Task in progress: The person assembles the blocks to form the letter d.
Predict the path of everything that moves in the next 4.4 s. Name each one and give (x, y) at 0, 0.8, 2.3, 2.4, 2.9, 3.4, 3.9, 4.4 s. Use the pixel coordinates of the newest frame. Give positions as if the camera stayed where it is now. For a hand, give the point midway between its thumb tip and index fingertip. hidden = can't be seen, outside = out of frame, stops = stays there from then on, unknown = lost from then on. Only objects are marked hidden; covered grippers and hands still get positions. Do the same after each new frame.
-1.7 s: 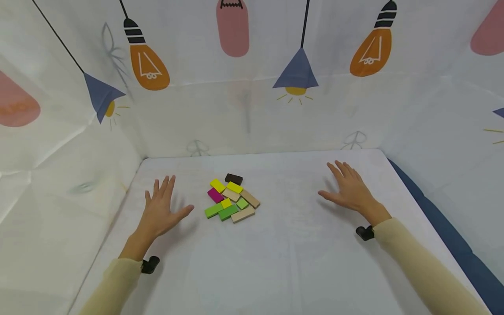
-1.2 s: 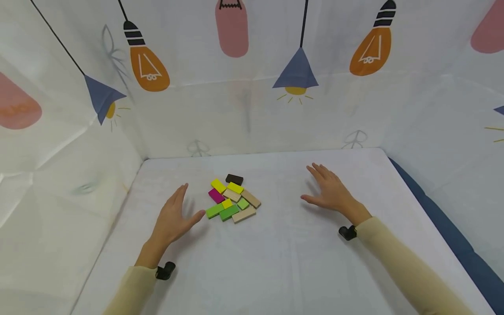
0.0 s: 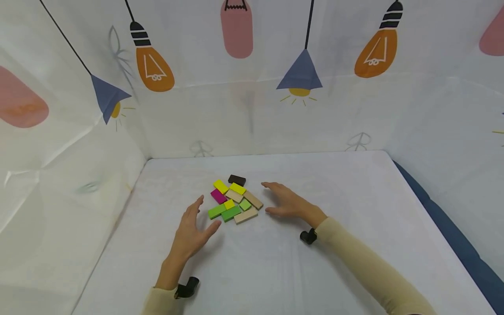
long natural wood block: (254, 200) (253, 202) (277, 204) (281, 204) (290, 205) (290, 206) (290, 205) (291, 212)
long natural wood block: (246, 215) (246, 215) (251, 220) (252, 219) (258, 221) (259, 221) (260, 223) (263, 213)
left hand: (211, 210) (229, 220) (247, 230) (248, 228) (256, 230) (262, 224) (263, 227) (265, 217)
right hand: (265, 198) (253, 203) (277, 205) (281, 205) (289, 204) (291, 208) (291, 209) (292, 214)

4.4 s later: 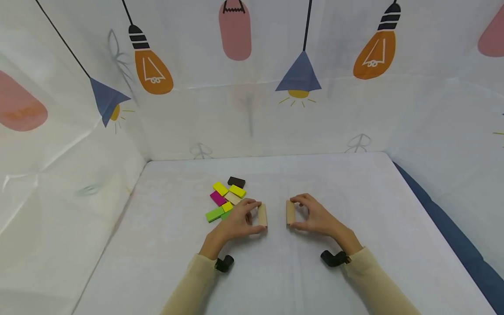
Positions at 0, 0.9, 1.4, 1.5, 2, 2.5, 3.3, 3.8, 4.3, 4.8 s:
long natural wood block: (291, 214) (286, 226) (284, 230) (284, 231) (284, 235) stops
long natural wood block: (262, 215) (265, 203) (269, 200) (269, 200) (274, 200) (278, 201) (282, 209) stops
left hand: (265, 219) (268, 206) (271, 202) (272, 202) (277, 202) (280, 203) (284, 212) stops
right hand: (291, 216) (287, 230) (286, 234) (285, 235) (285, 239) (287, 240) (293, 240) (291, 240) (288, 238) (287, 237)

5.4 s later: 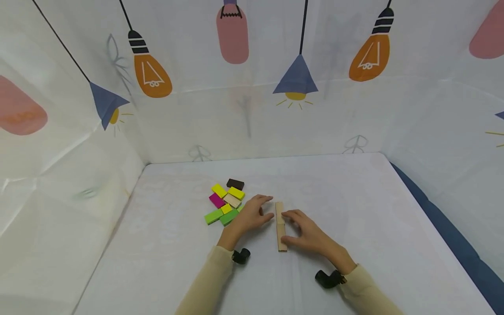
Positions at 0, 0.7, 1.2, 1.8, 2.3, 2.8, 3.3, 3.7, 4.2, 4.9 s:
yellow block: (236, 192) (236, 192) (236, 192) (236, 192) (238, 192) (237, 192) (238, 193) (241, 190) (246, 186) (261, 183)
left hand: (275, 208) (260, 201) (240, 199) (232, 193) (237, 194) (237, 193) (238, 194) (242, 191) (248, 188) (261, 186)

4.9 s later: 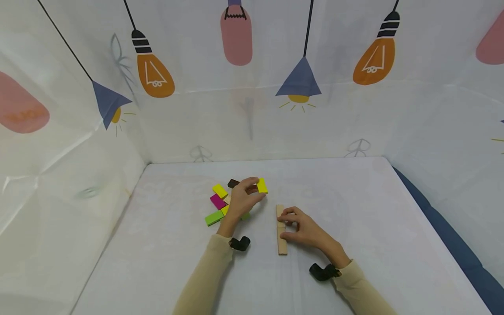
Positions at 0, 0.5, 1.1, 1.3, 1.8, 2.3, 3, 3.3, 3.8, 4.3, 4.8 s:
yellow block: (262, 186) (270, 187) (276, 191) (276, 191) (278, 194) stops
left hand: (262, 188) (272, 189) (277, 194) (278, 194) (280, 197) (282, 199) (280, 198) (280, 198) (278, 199) (255, 198) (236, 199)

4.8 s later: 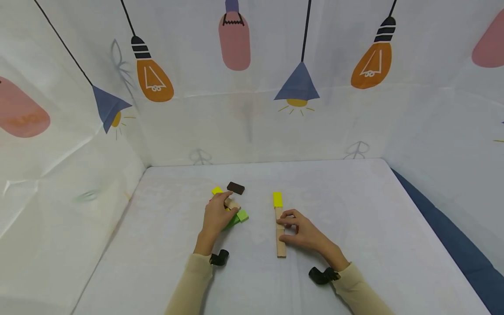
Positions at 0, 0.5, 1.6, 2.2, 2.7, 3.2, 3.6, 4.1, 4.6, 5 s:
short natural wood block: (233, 205) (235, 202) (244, 200) (244, 198) (249, 191) (257, 185) (264, 183) (273, 184) stops
left hand: (234, 202) (238, 201) (244, 201) (244, 200) (249, 194) (257, 187) (266, 185) (275, 186) stops

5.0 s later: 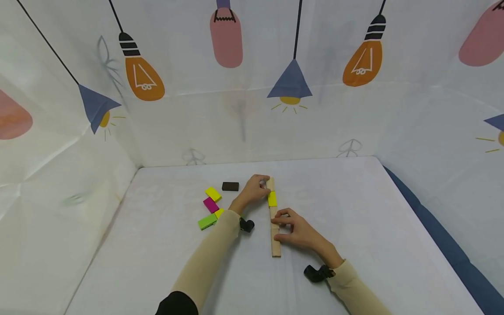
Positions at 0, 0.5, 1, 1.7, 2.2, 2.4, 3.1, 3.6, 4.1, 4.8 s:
left hand: (271, 186) (272, 186) (272, 186) (272, 186) (271, 187) (271, 186) (253, 194) (227, 201) (212, 208) (204, 211)

